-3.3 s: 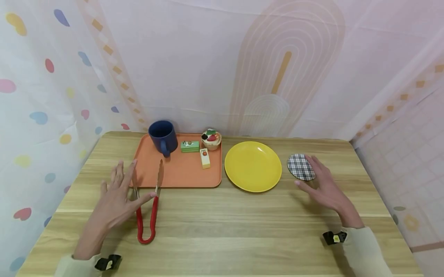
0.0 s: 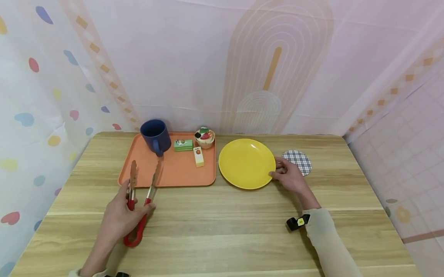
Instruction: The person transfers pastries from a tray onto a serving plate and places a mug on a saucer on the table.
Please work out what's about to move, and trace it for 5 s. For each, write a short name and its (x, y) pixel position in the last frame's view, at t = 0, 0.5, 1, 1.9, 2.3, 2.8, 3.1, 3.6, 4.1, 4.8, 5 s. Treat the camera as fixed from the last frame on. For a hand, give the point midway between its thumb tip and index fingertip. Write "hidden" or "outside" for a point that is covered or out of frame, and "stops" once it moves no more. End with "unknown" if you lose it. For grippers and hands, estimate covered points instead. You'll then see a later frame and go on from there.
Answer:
red-handled metal tongs: (148, 199) (149, 198) (152, 196) (166, 192) (174, 190) (184, 190) (188, 188) (190, 186) (191, 184) (188, 183) (187, 183)
left hand: (134, 190) (134, 189) (139, 186) (154, 180) (163, 180) (172, 180) (174, 180) stops

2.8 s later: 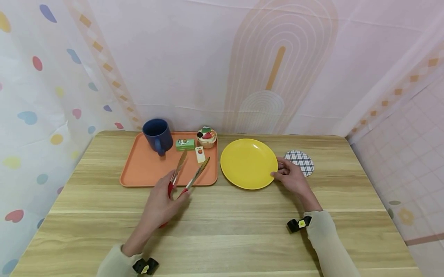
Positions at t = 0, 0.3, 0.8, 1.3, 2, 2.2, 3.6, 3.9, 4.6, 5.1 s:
red-handled metal tongs: (186, 189) (189, 188) (192, 186) (193, 183) (189, 183) (189, 182) (185, 181) (187, 179) (195, 175) (203, 174)
yellow and white cake slice: (201, 155) (201, 155) (201, 155) (201, 155) (200, 155) (200, 155) (200, 152) (202, 151) (210, 148) (219, 147)
left hand: (174, 180) (176, 179) (179, 180) (180, 179) (179, 180) (179, 180) (177, 178) (179, 176) (186, 173) (194, 172)

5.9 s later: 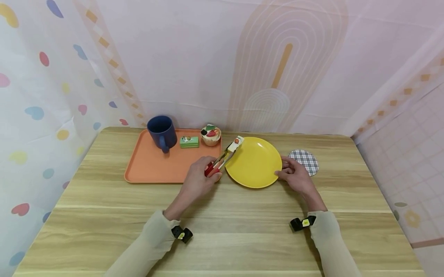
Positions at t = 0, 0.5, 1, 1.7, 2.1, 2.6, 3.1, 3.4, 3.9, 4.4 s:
red-handled metal tongs: (218, 168) (222, 167) (225, 166) (227, 165) (227, 166) (227, 169) (227, 171) (225, 172) (221, 173) (215, 172)

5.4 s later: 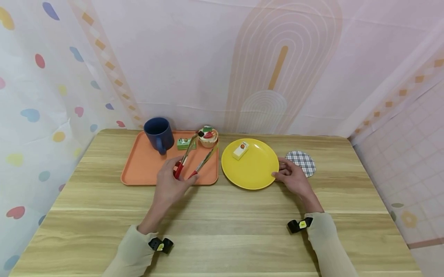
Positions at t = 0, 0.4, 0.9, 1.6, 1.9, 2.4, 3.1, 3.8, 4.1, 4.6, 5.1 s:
red-handled metal tongs: (196, 172) (191, 171) (184, 170) (183, 170) (183, 170) (185, 168) (187, 164) (183, 165) stops
left hand: (182, 166) (177, 165) (169, 165) (167, 167) (167, 166) (169, 166) (171, 163) (170, 164) stops

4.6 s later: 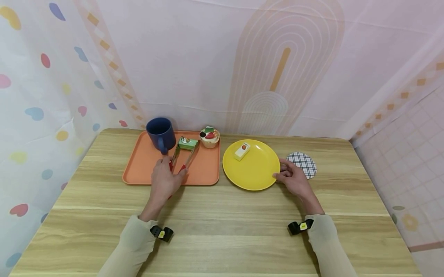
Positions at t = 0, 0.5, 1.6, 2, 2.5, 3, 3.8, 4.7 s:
red-handled metal tongs: (184, 165) (184, 165) (189, 163) (194, 163) (202, 164) (210, 165) (223, 168) (237, 169)
green cake slice: (188, 143) (188, 142) (195, 137) (201, 136) (209, 137) (218, 139) (232, 142) (249, 145)
left hand: (171, 164) (170, 165) (176, 161) (180, 160) (188, 162) (197, 162) (210, 164) (225, 166)

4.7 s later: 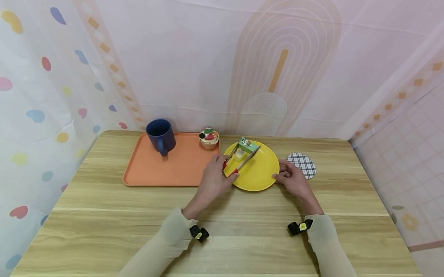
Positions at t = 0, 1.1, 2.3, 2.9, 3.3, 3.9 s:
red-handled metal tongs: (237, 170) (249, 176) (251, 175) (251, 176) (250, 176) (247, 175)
green cake slice: (248, 146) (261, 154) stops
left hand: (224, 166) (236, 172) (237, 169) (237, 170) (236, 170) (232, 168)

